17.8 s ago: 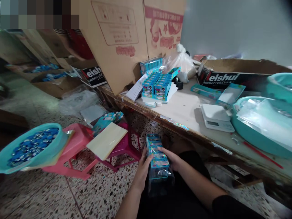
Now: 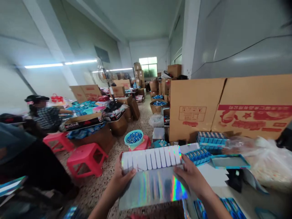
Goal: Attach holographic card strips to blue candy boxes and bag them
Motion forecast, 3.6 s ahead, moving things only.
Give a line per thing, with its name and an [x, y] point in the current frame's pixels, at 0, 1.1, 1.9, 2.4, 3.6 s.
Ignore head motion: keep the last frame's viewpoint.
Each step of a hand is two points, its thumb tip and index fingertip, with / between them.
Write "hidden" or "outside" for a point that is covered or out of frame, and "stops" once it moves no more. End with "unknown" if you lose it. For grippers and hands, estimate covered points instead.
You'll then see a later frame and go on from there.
stack of holographic card sheets: [153, 175] [152, 164] [163, 186] [169, 186] [169, 186]
left hand: [134, 167]/[122, 153] [135, 173]/[135, 161] [163, 182]/[161, 186] [167, 177]/[173, 174] [168, 179]/[169, 176]
right hand: [173, 166]/[171, 154] [179, 163]/[174, 157] [169, 182]/[166, 181] [172, 178]/[166, 180] [173, 177]/[169, 182]

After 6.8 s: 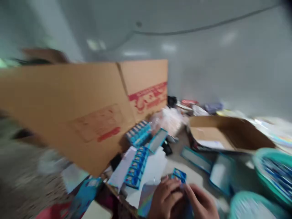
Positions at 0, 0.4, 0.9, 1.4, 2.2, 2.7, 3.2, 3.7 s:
stack of holographic card sheets: [153, 198] [177, 217] outside [193, 217] outside outside stops
holographic card strip: hidden hidden hidden hidden [186, 207] [184, 209] [178, 217] outside
left hand: [181, 200]/[183, 192] [176, 197]/[176, 187] outside/[213, 216] [216, 218]/[225, 216] [183, 200]/[175, 192] [181, 202]/[172, 197] [176, 214]/[167, 208] outside

